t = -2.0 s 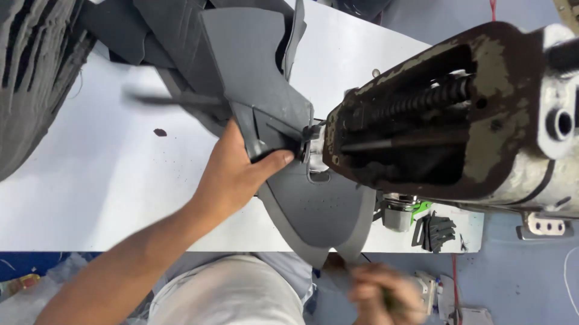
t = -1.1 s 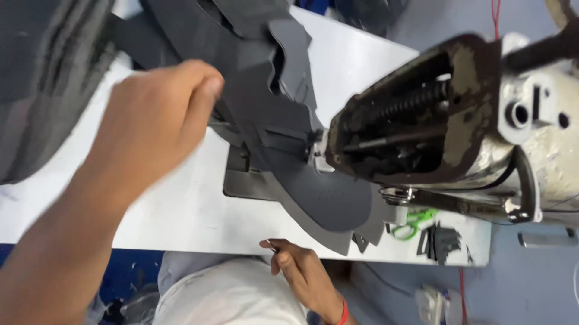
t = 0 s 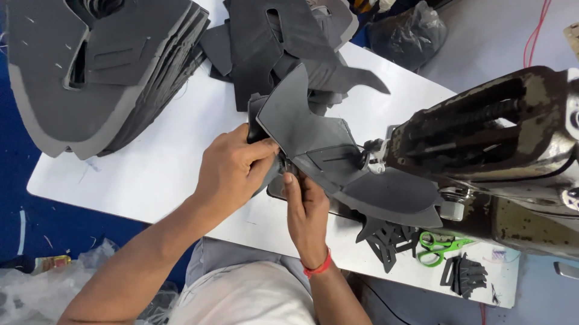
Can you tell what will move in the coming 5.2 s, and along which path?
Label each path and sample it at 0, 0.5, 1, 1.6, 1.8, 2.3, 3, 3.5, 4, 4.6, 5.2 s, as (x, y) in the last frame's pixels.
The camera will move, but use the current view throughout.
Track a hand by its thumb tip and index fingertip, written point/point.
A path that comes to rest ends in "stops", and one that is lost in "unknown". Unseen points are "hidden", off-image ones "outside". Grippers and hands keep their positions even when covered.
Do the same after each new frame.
green-handled thread snips: (291, 172) (293, 211) (374, 236) (386, 213) (383, 206) (385, 199) (377, 224) (393, 206) (389, 204) (400, 204) (412, 205)
dark grey shoe upper: (344, 172) (344, 172) (335, 182) (341, 185) (341, 178) (343, 159) (329, 184) (329, 195) (331, 191) (333, 173) (344, 140)
dark grey shoe upper: (264, 122) (261, 59) (305, 54) stops
left hand: (272, 153)/(277, 145) (262, 108)/(280, 98) (339, 170)/(328, 138) (350, 191)/(340, 151) (352, 182)/(341, 142) (352, 151)/(346, 122) (353, 171)/(348, 131) (342, 187)/(333, 159) (348, 173)/(343, 143) (361, 144)/(359, 116) (362, 161)/(363, 143)
right hand: (290, 175)/(284, 177) (284, 203)/(280, 201) (358, 223)/(376, 197) (368, 203)/(385, 185) (366, 196)/(379, 180) (368, 180)/(368, 185) (360, 213)/(373, 192) (376, 194)/(380, 179) (372, 189)/(371, 191) (382, 188)/(376, 169) (396, 197)/(403, 186)

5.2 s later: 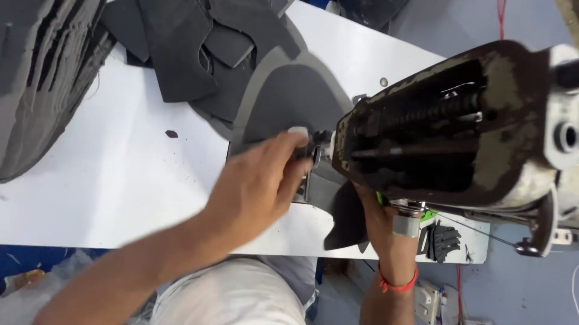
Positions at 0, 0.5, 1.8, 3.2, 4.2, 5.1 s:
green-handled thread snips: (380, 198) (340, 222) (349, 188) hidden (483, 268) (356, 283)
dark grey shoe upper: (299, 126) (296, 170) (295, 134) (304, 99) stops
dark grey shoe upper: (16, 63) (16, 63) (16, 63) outside outside (328, 283)
small black slotted overlay: hidden hidden hidden hidden (452, 232) (323, 256)
left hand: (307, 163)/(306, 140) (297, 171)/(297, 164) (298, 154)/(304, 101) outside outside/(179, 312) (312, 262)/(322, 233)
right hand: (361, 190)/(368, 177) (318, 218)/(327, 191) (330, 172)/(329, 175) (420, 146)/(423, 138) (448, 246)/(451, 253) (330, 273)/(339, 258)

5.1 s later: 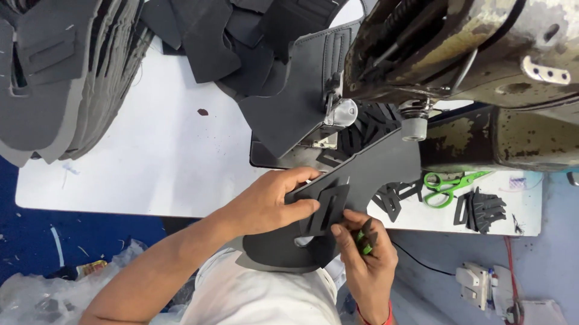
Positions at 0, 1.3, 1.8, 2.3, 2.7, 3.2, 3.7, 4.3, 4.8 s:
green-handled thread snips: (365, 238) (356, 231) (349, 221) (340, 199) (340, 184) (343, 159) (343, 150) (352, 139) (344, 259)
dark grey shoe upper: (321, 208) (312, 207) (309, 201) (296, 181) (294, 170) (300, 159) (299, 148) (302, 126) (312, 122)
small black slotted overlay: (327, 209) (316, 199) (314, 198) (303, 177) (303, 165) (307, 136) (308, 123) (309, 92) (300, 92)
left hand: (313, 207)/(325, 184) (316, 203)/(313, 180) (320, 180)/(312, 166) (307, 143)/(301, 141) (307, 128)/(300, 128) (310, 120)/(299, 99) (314, 117)/(304, 77) (301, 95)/(306, 70) (303, 101)/(292, 66)
right hand: (337, 229)/(346, 214) (328, 222)/(329, 202) (324, 219)/(326, 196) (312, 195)/(317, 170) (310, 180)/(317, 158) (315, 153)/(320, 135) (316, 142)/(336, 120) (330, 124)/(340, 122) (319, 247)/(324, 239)

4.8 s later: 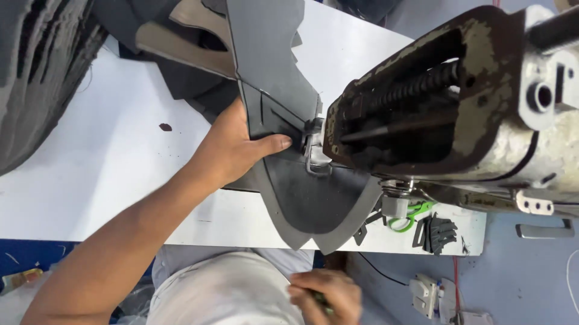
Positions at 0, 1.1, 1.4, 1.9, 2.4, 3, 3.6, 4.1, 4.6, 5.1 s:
green-handled thread snips: (321, 301) hidden hidden hidden (241, 193) (227, 200) (314, 233) (340, 202) (344, 186) (354, 185)
dark grey shoe upper: (194, 47) (228, 45) (245, 63) (214, 81) (181, 94) (195, 63) (188, 27) stops
dark grey shoe upper: (294, 153) (293, 155) (293, 155) (293, 155) (293, 155) (293, 155) (293, 166) (292, 159) (294, 133) (284, 125)
small black slotted overlay: (282, 122) (277, 143) (277, 143) (277, 143) (277, 143) (277, 143) (278, 120) (279, 100) (283, 78) (289, 109)
left hand: (286, 142)/(275, 100) (231, 80)/(229, 72) (239, 108)/(238, 93) (199, 144)/(203, 117) (194, 161)/(190, 142) (185, 171)/(180, 160) (274, 159)/(267, 114) (289, 183)/(281, 134) (296, 160)/(284, 106) (278, 127)/(263, 133)
right hand: (297, 287)/(303, 280) (397, 166)/(409, 144) (377, 193)/(379, 181) (307, 208)/(291, 208) (228, 198)/(239, 186) (231, 191)/(219, 210) (295, 222)/(303, 198) (320, 194)/(332, 170) (325, 172)/(327, 170) (337, 171)/(341, 164)

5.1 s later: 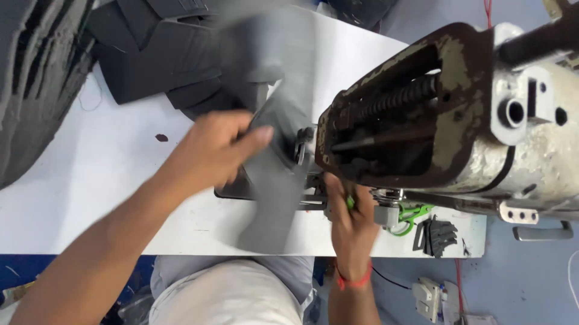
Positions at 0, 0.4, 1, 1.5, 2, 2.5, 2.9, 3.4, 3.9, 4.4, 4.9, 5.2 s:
green-handled thread snips: (350, 197) (321, 227) (339, 196) (342, 193) (347, 203) (352, 213) (356, 220) (325, 232) (334, 209) (348, 188) (328, 223) (308, 205)
dark grey shoe upper: (280, 135) (270, 169) (278, 189) (278, 183) (278, 164) (278, 143) (298, 163) (283, 164) (283, 153) (285, 133) (306, 102) (294, 113)
small black slotted overlay: (285, 121) (290, 146) (298, 182) (300, 171) (305, 136) (295, 128) (286, 122) (275, 113) (278, 105) hidden hidden hidden
left hand: (274, 140)/(259, 146) (281, 243)/(289, 219) (278, 184)/(276, 145) (277, 169)/(277, 130) (289, 137)/(295, 99) (316, 123)/(335, 105) (291, 200)/(283, 169) (279, 172)/(284, 155) (278, 181)/(281, 130) (283, 149)/(288, 100) (295, 129)/(301, 79) (275, 126)/(264, 72)
right hand: (334, 183)/(337, 176) (307, 216)/(325, 181) (318, 188)/(323, 165) (322, 179)/(320, 182) (333, 167)/(331, 163) (364, 178)/(379, 158) (336, 212)/(353, 187) (298, 221)/(311, 189) (310, 204)/(324, 175) (327, 169)/(322, 176) (320, 210)/(320, 203) (313, 210)/(311, 193)

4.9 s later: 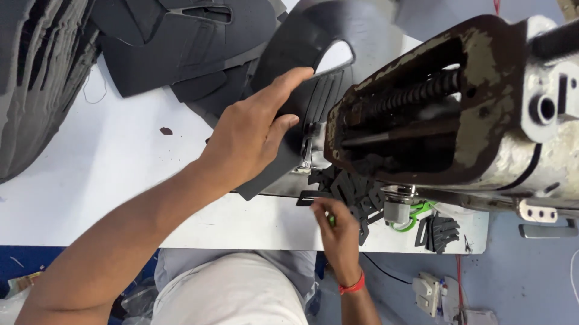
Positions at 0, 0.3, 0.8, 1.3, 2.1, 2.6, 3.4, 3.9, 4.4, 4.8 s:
green-handled thread snips: (329, 218) (309, 200) (306, 247) (307, 245) (332, 238) (428, 269) (348, 284) (382, 278) (358, 266) (355, 263)
dark grey shoe upper: (308, 95) (293, 112) stops
dark grey shoe upper: (11, 54) (11, 54) (11, 54) (11, 54) outside outside (311, 284) (308, 292) (303, 279) (303, 280)
small black slotted overlay: (312, 199) (305, 199) (275, 220) (280, 233) (307, 228) (401, 244) (315, 258) (308, 254) stops
left hand: (296, 122)/(302, 70) (276, 119)/(264, 63) (255, 215)/(262, 206) (273, 231)/(267, 231) outside outside/(116, 301) (305, 258)/(313, 226) (305, 258)/(305, 236) (304, 253)/(298, 234) (304, 255)/(294, 231)
right hand: (322, 204)/(321, 198) (314, 205)/(312, 188) (290, 232)/(284, 228) (287, 240)/(290, 228) (310, 233)/(311, 231) (395, 246)/(398, 245) (322, 271)/(334, 250) (360, 260)/(357, 249) (335, 255)/(330, 242) (327, 254)/(324, 246)

